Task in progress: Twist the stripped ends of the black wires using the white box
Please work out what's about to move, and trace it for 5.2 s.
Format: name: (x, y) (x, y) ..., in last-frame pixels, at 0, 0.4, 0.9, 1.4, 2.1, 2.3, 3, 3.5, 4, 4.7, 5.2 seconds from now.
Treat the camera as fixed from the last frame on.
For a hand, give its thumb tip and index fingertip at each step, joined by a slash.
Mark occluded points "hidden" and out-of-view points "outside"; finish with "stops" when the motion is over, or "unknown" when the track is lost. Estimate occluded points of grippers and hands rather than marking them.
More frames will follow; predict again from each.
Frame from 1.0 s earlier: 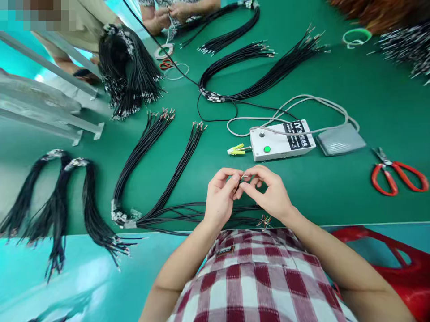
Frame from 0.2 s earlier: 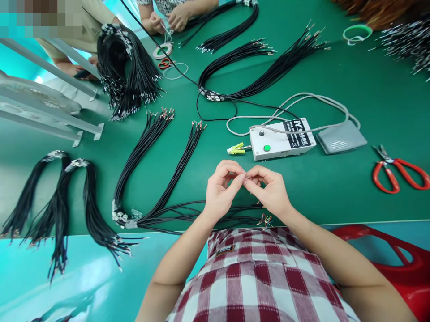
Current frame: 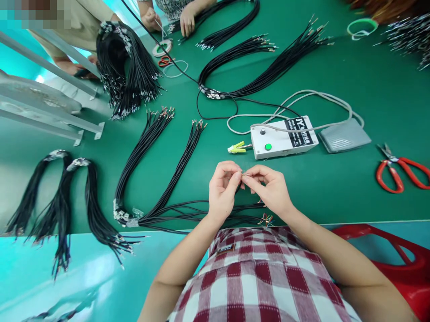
left hand: (241, 172)/(239, 173) (240, 171)/(237, 173) (243, 173)/(239, 175) (247, 175)/(243, 178) (244, 171)/(238, 174) (244, 171)/(238, 174) (243, 172)/(242, 176) (243, 172)/(241, 176) (254, 183)/(254, 180) (247, 176)/(245, 174) (250, 175)/(248, 171)
right hand: (240, 178)/(244, 180) (250, 174)/(252, 178) (244, 178)/(245, 181) (250, 184)/(247, 189) (239, 179)/(244, 180) (241, 181)/(242, 183) (255, 179)/(253, 178) (246, 181)/(247, 183) (246, 184)/(250, 184) (248, 179)/(251, 184) (248, 178)/(251, 183)

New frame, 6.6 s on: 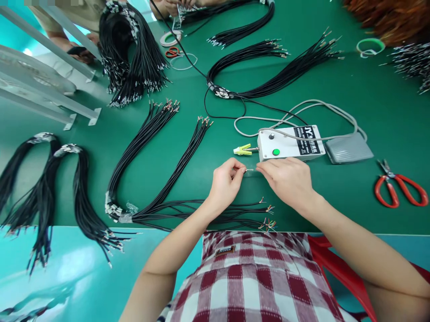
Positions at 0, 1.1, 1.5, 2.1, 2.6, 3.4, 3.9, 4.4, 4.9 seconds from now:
black wire with stripped ends: (193, 200) (209, 189) (211, 187) (212, 188) (212, 199) (202, 195) (203, 191) (205, 195) (204, 195)
left hand: (246, 168)/(244, 172) (230, 150)/(229, 152) (231, 149)/(231, 152) (231, 150)/(231, 152) (236, 162)/(232, 164) (249, 188)/(248, 189) (249, 185)/(249, 189) (251, 184)/(250, 189) (251, 184)/(251, 183)
right hand: (259, 168)/(260, 170) (244, 144)/(250, 152) (244, 142)/(247, 151) (282, 166)/(276, 164) (274, 174)/(271, 170) (278, 175)/(277, 180) (278, 175)/(277, 177) (275, 180)/(272, 175) (289, 170)/(290, 170)

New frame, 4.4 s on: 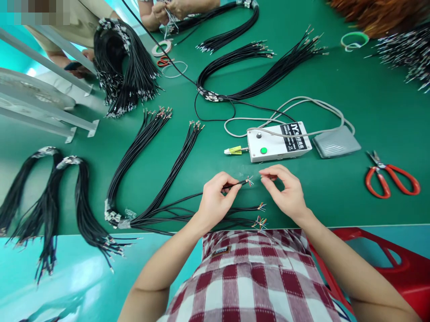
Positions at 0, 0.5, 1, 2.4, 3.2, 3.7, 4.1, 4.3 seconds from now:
black wire with stripped ends: (191, 196) (191, 196) (182, 203) stops
black wire with stripped ends: hidden hidden (170, 177) (164, 187) (185, 209) stops
left hand: (239, 183)/(238, 188) (240, 183)/(240, 182) (195, 157)/(194, 153) (215, 157)/(212, 155) (243, 189)/(236, 192) (240, 190)/(239, 193) (238, 188)/(238, 192) (237, 187)/(235, 191)
right hand: (262, 177)/(259, 173) (273, 167)/(274, 167) (274, 165)/(276, 163) (258, 171)/(260, 170) (243, 176)/(239, 180) (241, 186)/(242, 191) (240, 175)/(241, 181) (241, 174)/(240, 180)

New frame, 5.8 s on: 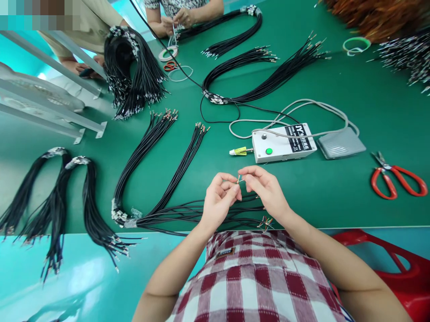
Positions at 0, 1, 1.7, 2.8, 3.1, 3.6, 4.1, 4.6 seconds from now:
black wire with stripped ends: (195, 203) (196, 202) (197, 201) (190, 202) (186, 202) stops
left hand: (242, 184)/(235, 183) (242, 177)/(245, 177) (244, 177)/(243, 178) (232, 167)/(233, 171) (225, 162)/(226, 166) (225, 151)/(224, 155) stops
right hand: (243, 175)/(240, 175) (243, 179)/(243, 184) (246, 178)/(245, 181) (239, 169)/(243, 170) (243, 152)/(245, 155) (245, 146)/(246, 153) (242, 146)/(244, 153) (281, 160)/(273, 154)

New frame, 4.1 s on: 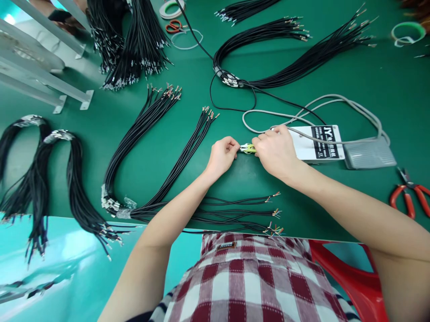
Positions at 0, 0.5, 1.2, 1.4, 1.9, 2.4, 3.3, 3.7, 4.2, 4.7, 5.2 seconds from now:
black wire with stripped ends: (188, 199) (187, 199) (199, 209) hidden hidden hidden hidden hidden hidden hidden hidden
black wire with stripped ends: hidden hidden hidden hidden (170, 176) (194, 200) (201, 207) (200, 209) (202, 205) (202, 208) (203, 203)
left hand: (238, 146)/(238, 150) (238, 146)/(238, 150) (270, 204)/(269, 205) (218, 162)/(219, 159) (193, 152)/(196, 153) (259, 191)/(260, 190) (269, 199)/(258, 200) (266, 199)/(254, 199) (261, 204)/(263, 205) (268, 204)/(265, 189) (260, 186)/(256, 188)
right hand: (256, 142)/(257, 150) (304, 167)/(294, 159) (295, 179)/(293, 173) (292, 180)/(290, 175) (289, 180)/(284, 175) (279, 186)/(275, 180) (269, 195)/(266, 195) (264, 196)/(261, 193) (269, 205)/(267, 207) (259, 199)/(260, 201) (262, 188)/(264, 195)

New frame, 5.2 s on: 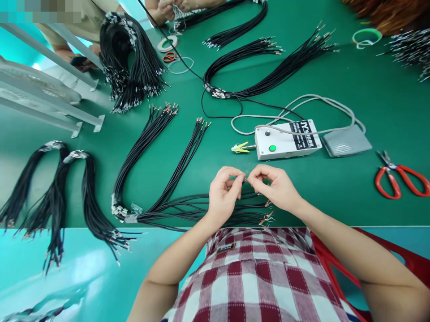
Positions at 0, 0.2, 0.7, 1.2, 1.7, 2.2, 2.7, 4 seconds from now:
black wire with stripped ends: (196, 195) (195, 192) (189, 185) (187, 176) (188, 177) (189, 176) (191, 176) (204, 197)
left hand: (244, 176)/(243, 179) (241, 172)/(240, 175) (235, 164)/(233, 169) (227, 152)/(225, 157) (227, 148)/(226, 152) (227, 149)/(227, 152) (227, 149)/(227, 153) (191, 153)/(192, 156)
right hand: (247, 178)/(250, 184) (251, 173)/(249, 177) (246, 167)/(248, 170) (246, 148)/(245, 145) (249, 144)/(249, 152) (250, 144)/(250, 150) (269, 149)/(265, 143) (267, 174)/(261, 170)

